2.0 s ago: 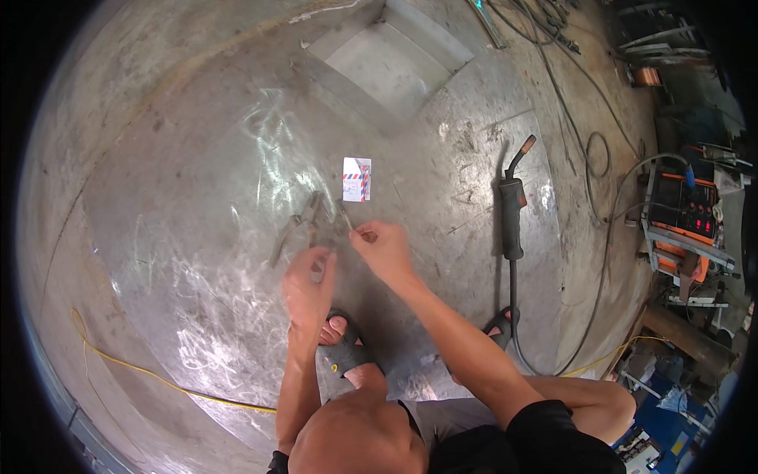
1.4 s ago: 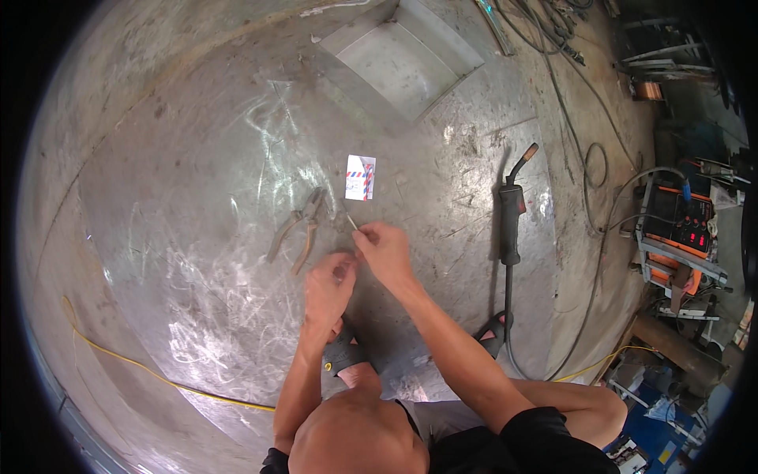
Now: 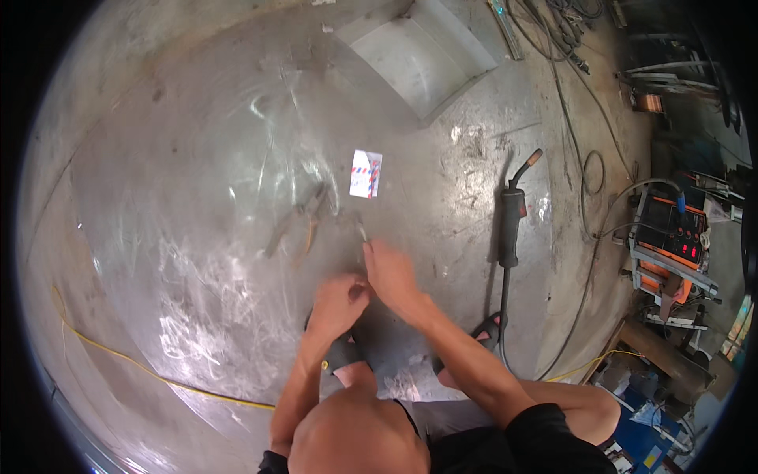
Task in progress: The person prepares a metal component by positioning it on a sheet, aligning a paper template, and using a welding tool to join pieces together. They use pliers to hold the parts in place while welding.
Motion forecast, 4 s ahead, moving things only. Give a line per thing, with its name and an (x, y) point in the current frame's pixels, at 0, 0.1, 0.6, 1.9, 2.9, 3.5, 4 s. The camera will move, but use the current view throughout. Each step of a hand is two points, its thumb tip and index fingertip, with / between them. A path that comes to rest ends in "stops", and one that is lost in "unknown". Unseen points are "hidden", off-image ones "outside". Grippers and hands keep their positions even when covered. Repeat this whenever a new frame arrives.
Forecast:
left hand: (363, 293)/(362, 284) (361, 296)/(358, 288) (364, 292)/(361, 285) (366, 294)/(363, 282) (358, 288)/(361, 279) (351, 281)/(350, 276) (314, 261)/(309, 258)
right hand: (362, 247)/(366, 249) (362, 257)/(366, 261) (355, 246)/(364, 253) (360, 253)/(366, 260) (362, 250)/(363, 257) stops

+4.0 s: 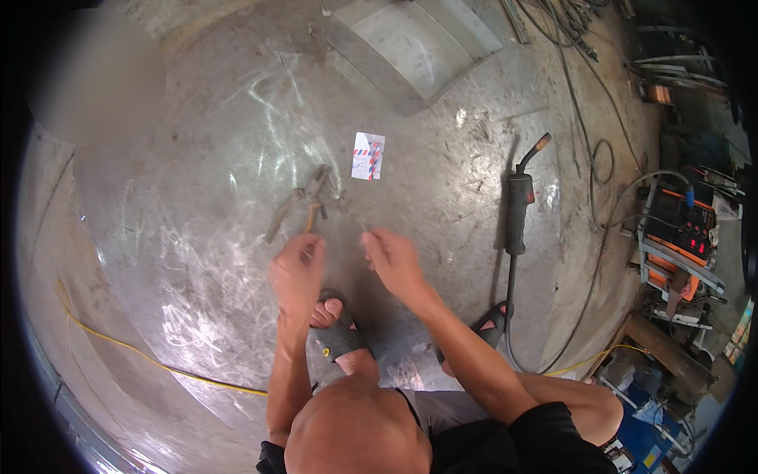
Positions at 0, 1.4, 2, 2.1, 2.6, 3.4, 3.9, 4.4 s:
metal pliers: (308, 196) (308, 196) (308, 196) (308, 196) (286, 177) stops
thin metal rod: (364, 226) hidden hidden (391, 215) (350, 214) (364, 162) stops
left hand: (320, 242)/(315, 239) (348, 242)/(345, 235) (343, 245)/(338, 239) (322, 239)/(311, 230) (273, 219)/(266, 213) (316, 221)/(311, 216) (320, 207)/(315, 202) (351, 159)/(348, 154)
right hand: (366, 237)/(366, 241) (358, 248)/(352, 243) (385, 236)/(383, 233) (395, 227)/(393, 224) (359, 223)/(359, 219) (376, 162)/(375, 157) (373, 163)/(369, 158) (372, 162)/(365, 163)

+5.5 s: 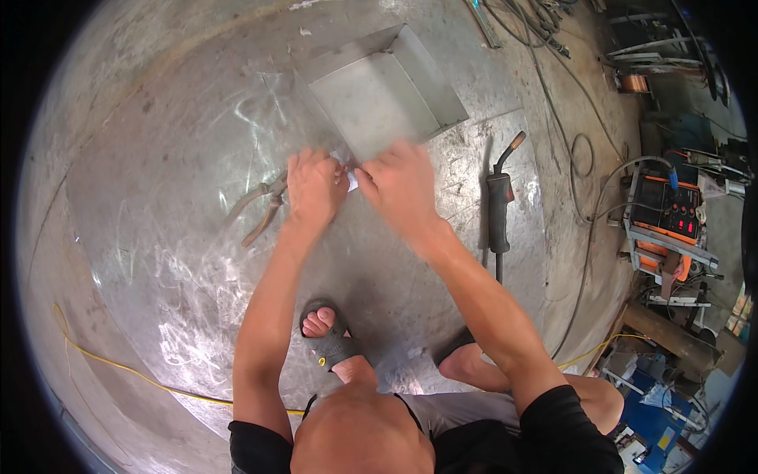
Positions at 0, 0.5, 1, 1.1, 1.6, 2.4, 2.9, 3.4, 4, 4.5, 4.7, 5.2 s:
metal pliers: (271, 192) (271, 192) (271, 192) (274, 192) (302, 282) (323, 254) (321, 252) (323, 274) (339, 282) (338, 283) (337, 282) (325, 268)
short dark metal piece: (312, 222) (312, 222) (312, 222) (312, 222) (312, 222) (312, 222) (312, 222) (319, 236) (334, 240) (337, 244) (337, 243) (334, 234)
left hand: (340, 174)/(336, 174) (304, 164)/(301, 159) (271, 234)/(262, 216) (264, 227)/(257, 214) (302, 301)/(303, 287) (313, 283)/(315, 280) (352, 299)/(302, 266) (335, 337)/(327, 287) (337, 348)/(349, 290) (337, 338)/(342, 296) (335, 334)/(339, 297) (313, 300)/(299, 271)
right hand: (361, 175)/(369, 174) (357, 177)/(366, 178) (367, 182)/(373, 172) (370, 209)/(372, 198) (314, 285)/(318, 290) (334, 277)/(334, 277) (333, 271)/(336, 273) (339, 249)/(333, 252) (335, 245)/(328, 244) (336, 248)/(331, 244) (338, 248)/(331, 243) (333, 239)/(323, 234)

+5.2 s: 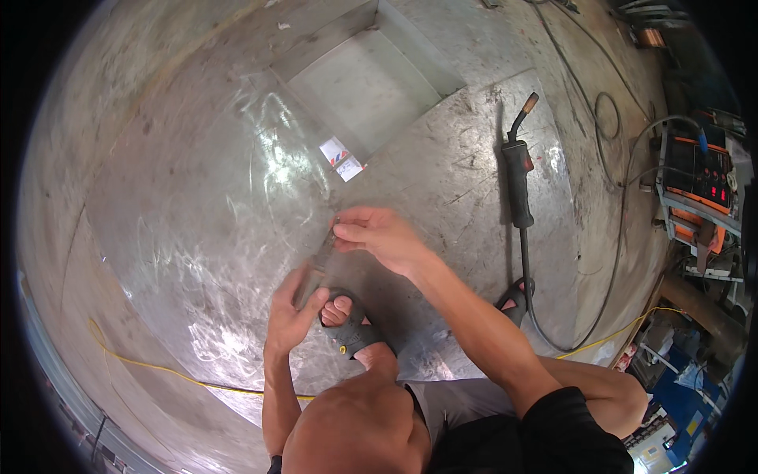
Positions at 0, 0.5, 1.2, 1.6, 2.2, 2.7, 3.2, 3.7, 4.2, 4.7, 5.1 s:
metal pliers: (317, 263) (290, 208) (304, 200) (304, 199) stops
short dark metal piece: (335, 224) (315, 183) (330, 174) stops
black welding torch: (518, 173) (518, 173) (523, 171) (492, 206) (415, 225) (405, 222) (402, 221) (401, 220) stops
left hand: (325, 290)/(312, 262) (286, 237)/(265, 206) (303, 226)/(282, 197) stops
right hand: (339, 228)/(331, 223) (399, 218)/(400, 199) (511, 178)/(540, 154) (462, 225)/(492, 186) (414, 244)/(424, 226) (397, 232)/(412, 226) (394, 231)/(408, 226) (394, 231)/(405, 224) (394, 228)/(405, 227) (392, 229)/(400, 221) (389, 229)/(400, 224)

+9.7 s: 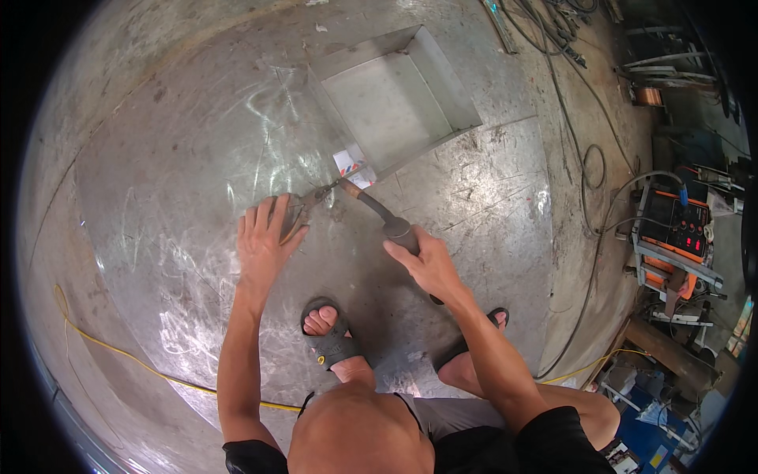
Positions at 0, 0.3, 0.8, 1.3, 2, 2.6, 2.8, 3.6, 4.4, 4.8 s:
metal pliers: (307, 201) (307, 201) (307, 200) (309, 199) (309, 200) (307, 200) (310, 200) (317, 220) (339, 258) (307, 206)
thin metal rod: (353, 172) (353, 172) (353, 172) (353, 172) (353, 172) (353, 172) (353, 172) (346, 170) (370, 229) (365, 182)
square sheet metal tray: (394, 101) (394, 101) (394, 101) (394, 101) (394, 101) (394, 100) (403, 97) (421, 79) stops
black welding torch: (399, 235) (399, 233) (397, 233) (414, 235) (517, 214) (523, 217) stops
right hand: (389, 245)/(399, 240) (388, 245)/(399, 240) (385, 243)/(397, 237) (401, 249)/(412, 238) (509, 218)/(532, 201) (421, 135)/(416, 159) (435, 127)/(430, 143) (456, 173)/(449, 191) (382, 255)/(382, 259) (392, 260)/(398, 261)

